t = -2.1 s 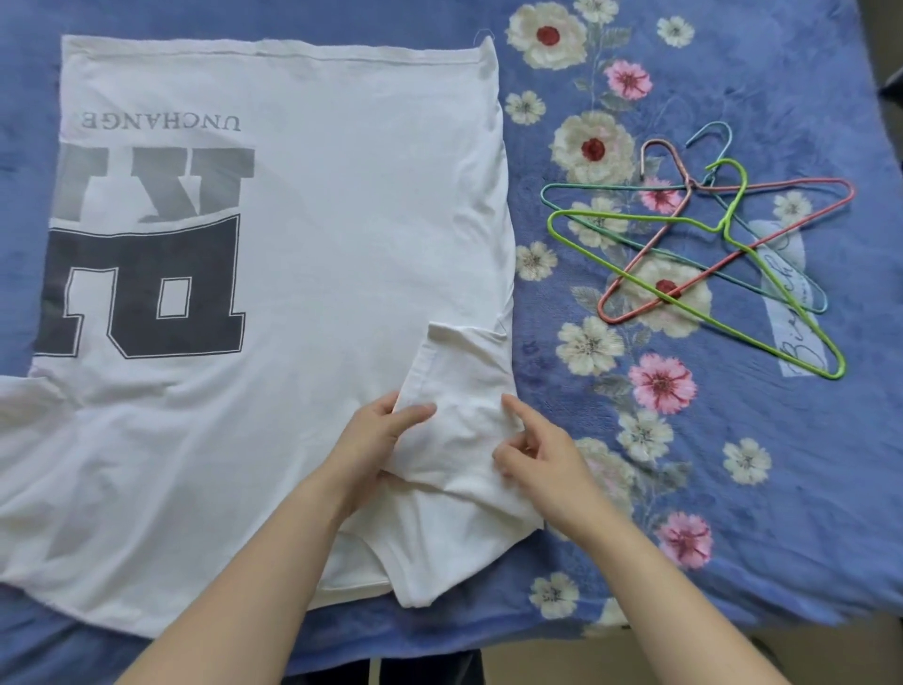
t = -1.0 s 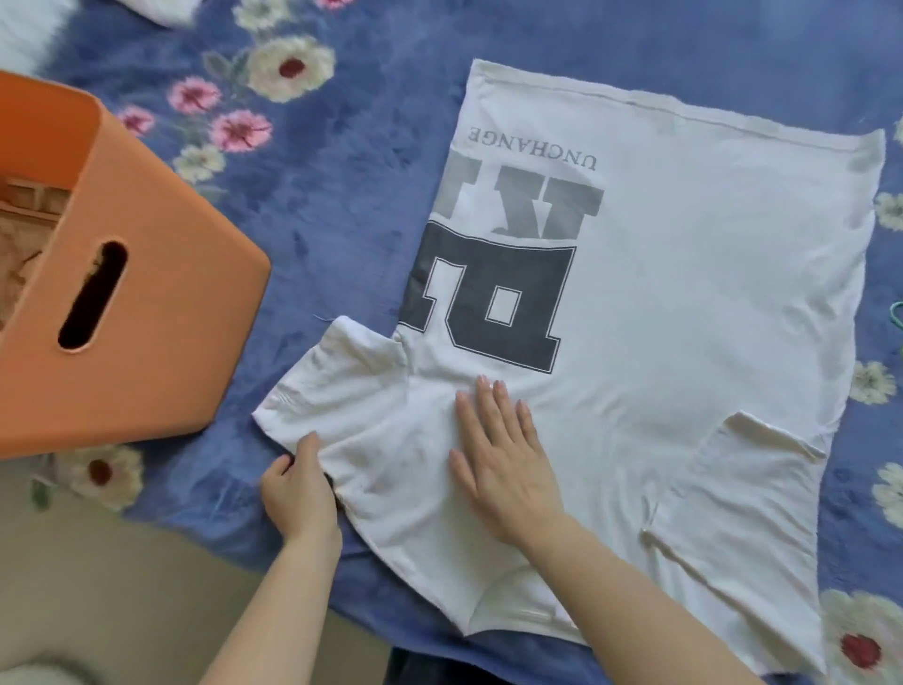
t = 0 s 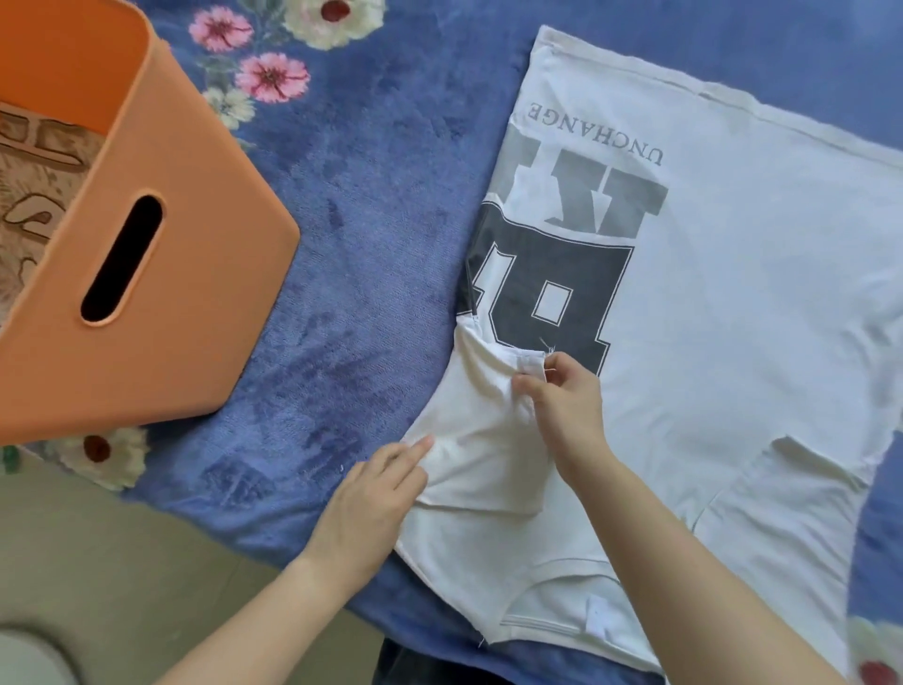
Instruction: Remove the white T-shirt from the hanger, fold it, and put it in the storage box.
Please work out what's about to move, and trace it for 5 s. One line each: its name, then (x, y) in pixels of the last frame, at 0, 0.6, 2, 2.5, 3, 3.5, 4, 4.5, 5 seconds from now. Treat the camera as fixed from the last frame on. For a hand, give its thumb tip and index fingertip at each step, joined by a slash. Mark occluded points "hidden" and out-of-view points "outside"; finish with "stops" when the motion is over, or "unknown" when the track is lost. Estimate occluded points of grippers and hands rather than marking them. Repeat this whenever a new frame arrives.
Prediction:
white printed T-shirt: (677, 367) (682, 379) (701, 461) (696, 365) (682, 348) (684, 341) (684, 340) (694, 347) (664, 404)
left hand: (397, 491)/(417, 490) (470, 449)/(463, 390) (550, 516)/(527, 539) (599, 229)/(594, 236) (589, 152)/(566, 173) (512, 242)/(489, 253) (481, 202)/(462, 223) (501, 337)/(462, 348) (440, 424)/(391, 449)
right hand: (521, 384)/(529, 382) (510, 482)/(529, 413) (863, 612)/(865, 614) (870, 320)/(887, 328) (889, 252)/(893, 275) (896, 371)/(882, 393) (901, 385)/(885, 411) (868, 483)/outside (846, 588)/outside

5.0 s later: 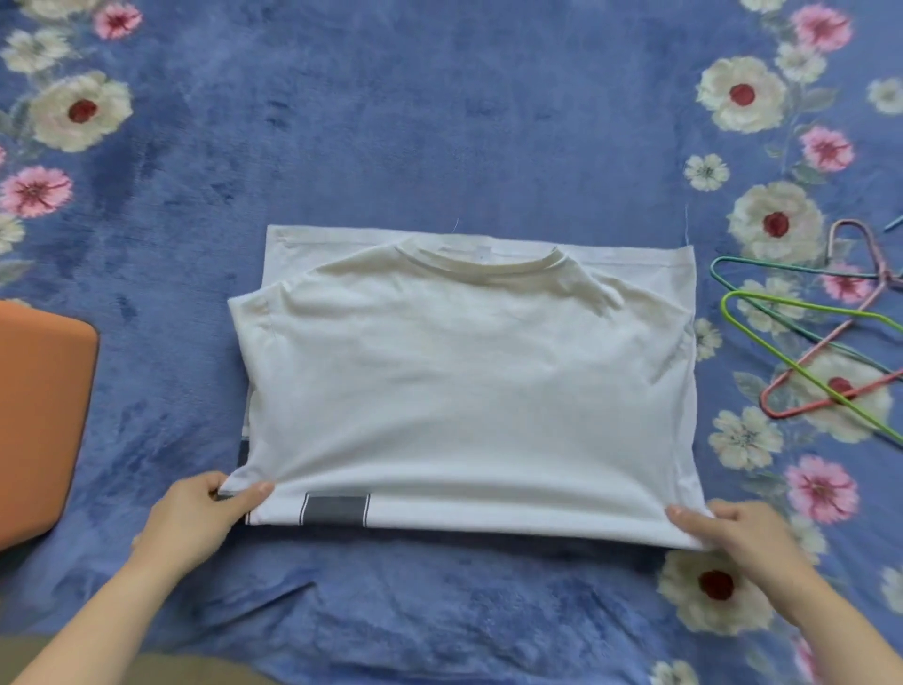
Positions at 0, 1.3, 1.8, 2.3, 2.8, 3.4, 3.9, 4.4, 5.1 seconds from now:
white printed T-shirt: (473, 395) (448, 391) (440, 387) (447, 380) (343, 400) (333, 402) (344, 386) (349, 378) (356, 380)
left hand: (272, 476)/(221, 515) (490, 373)/(479, 328) (676, 553)/(647, 459) (643, 508)/(675, 465) (340, 530)/(345, 474) (242, 513)/(261, 507) (277, 304)/(272, 297) (279, 314)/(238, 266) (265, 435)/(235, 407)
right hand: (664, 514)/(732, 529) (636, 384)/(656, 349) (672, 349)/(675, 358) (647, 313)/(662, 305) (359, 255)/(366, 239) (322, 332)/(316, 307) (409, 333)/(401, 314) (393, 312)/(400, 270) (443, 460)/(478, 422)

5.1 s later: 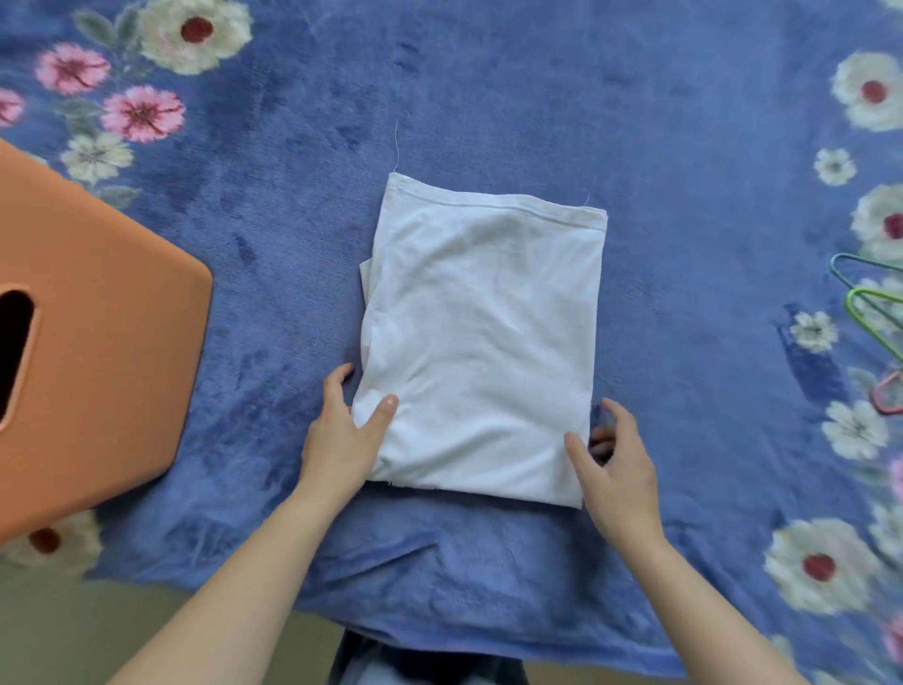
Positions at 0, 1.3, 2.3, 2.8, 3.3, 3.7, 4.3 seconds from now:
white printed T-shirt: (483, 346) (489, 356) (485, 346) (487, 347) (483, 442) hidden outside
left hand: (391, 395)/(351, 364) (402, 335)/(381, 358) (436, 330)/(416, 288) (414, 362)/(417, 362) outside/(402, 485) unknown
right hand: (570, 432)/(600, 398) (574, 334)/(588, 361) (539, 341)/(546, 299) (543, 407)/(504, 420) (586, 388)/(538, 334) unknown

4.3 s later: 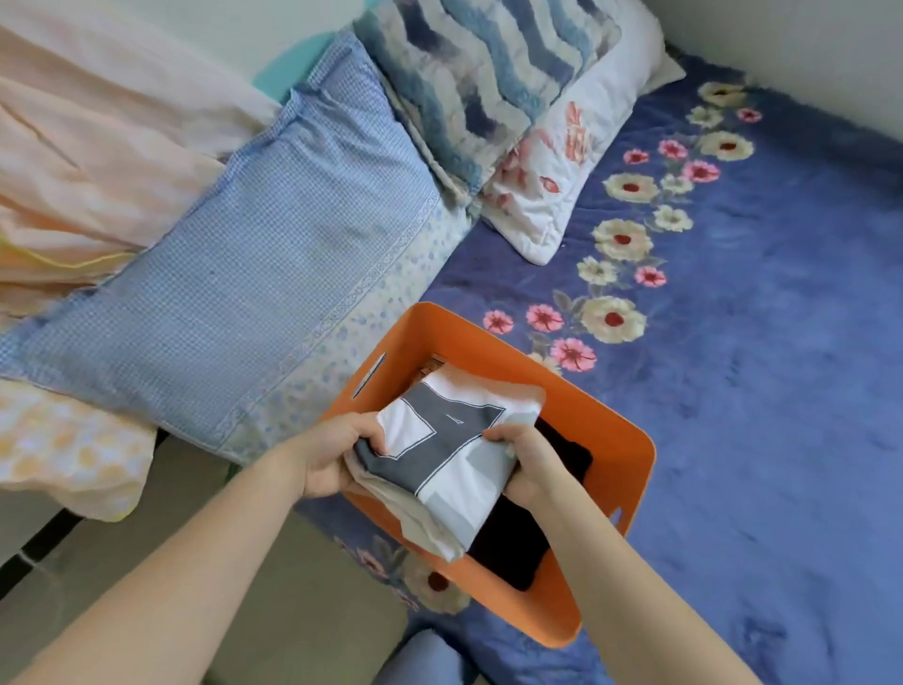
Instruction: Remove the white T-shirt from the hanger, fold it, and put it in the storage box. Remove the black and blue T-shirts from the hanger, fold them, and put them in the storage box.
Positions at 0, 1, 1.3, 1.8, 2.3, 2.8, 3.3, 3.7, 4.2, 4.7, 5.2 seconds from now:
white printed T-shirt: (444, 452) (434, 424) (420, 427) (423, 433) (423, 414) stops
left hand: (383, 455)/(406, 436) (369, 444)/(379, 391) (425, 471)/(385, 417) (436, 470)/(388, 419) (458, 467)/(445, 435) outside unknown
right hand: (479, 443)/(473, 435) (479, 411)/(500, 393) (425, 403)/(417, 379) (424, 406)/(421, 384) (500, 456)/(492, 411) outside unknown

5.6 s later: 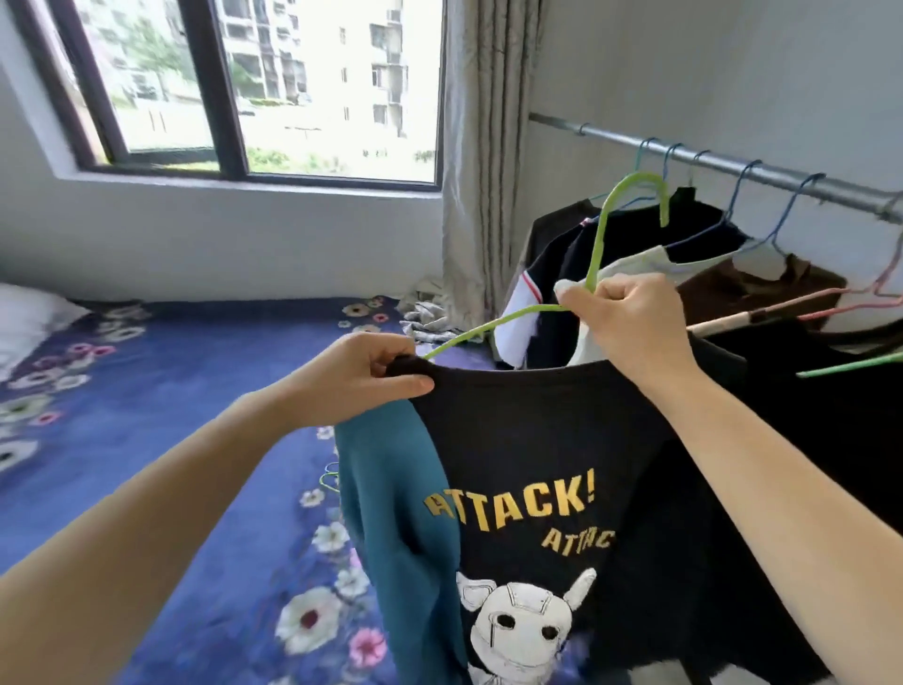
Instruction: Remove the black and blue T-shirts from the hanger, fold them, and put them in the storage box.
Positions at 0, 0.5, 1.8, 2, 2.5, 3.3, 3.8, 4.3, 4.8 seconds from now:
black and blue sweatshirt: (508, 523) (228, 395) (152, 503) (163, 512) (147, 503) (75, 407) (152, 373) (166, 285) (193, 486)
lime green hanger: (581, 308) (291, 175) (396, 453) (421, 495) stops
left hand: (439, 382)/(402, 386) (14, 252)/outside (129, 411)/(126, 400) (152, 423)/(156, 410) (87, 421)/(110, 403) outside outside outside outside
right hand: (558, 283)/(607, 332) (225, 153)/(266, 198) (338, 400)/(350, 389) (376, 443)/(372, 444) (278, 444)/(291, 436) (41, 292)/(66, 293) (218, 271)/(216, 269) (243, 244)/(238, 245) (246, 490)/(248, 485)

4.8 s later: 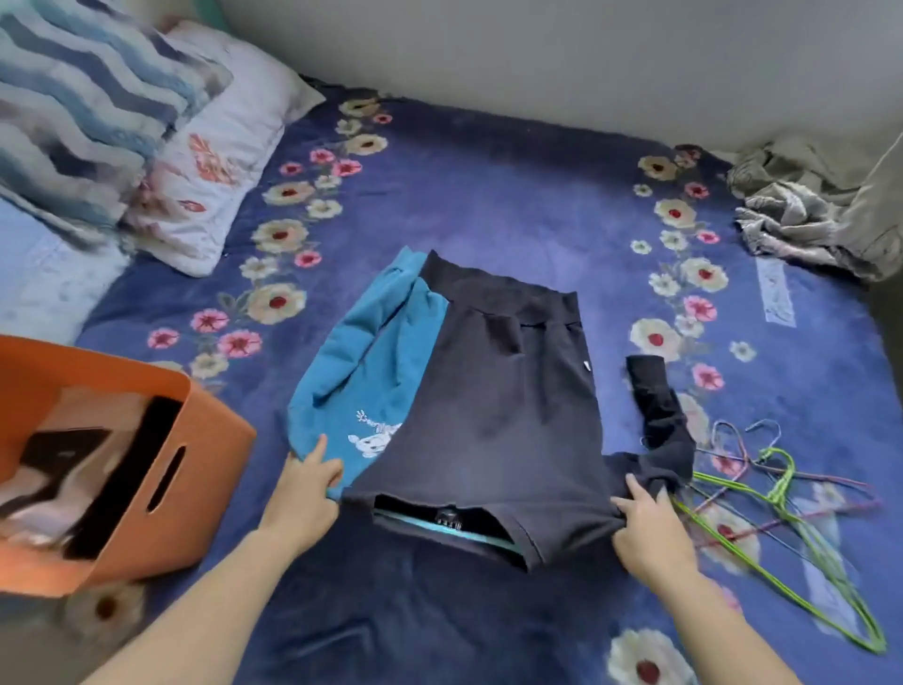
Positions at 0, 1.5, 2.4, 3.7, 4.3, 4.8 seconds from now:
black and blue sweatshirt: (473, 410) (475, 404) (469, 412) (505, 421) (458, 433) (447, 440)
left hand: (318, 493)/(325, 486) (442, 303)/(440, 283) (447, 304)/(437, 285) (566, 439)/(582, 443) (486, 444)/(480, 429) (552, 578)/(550, 562)
right hand: (627, 527)/(607, 498) (553, 333)/(555, 311) (533, 334)/(553, 314) (656, 324)/(661, 344) (563, 440)/(576, 428) (614, 456)/(614, 470)

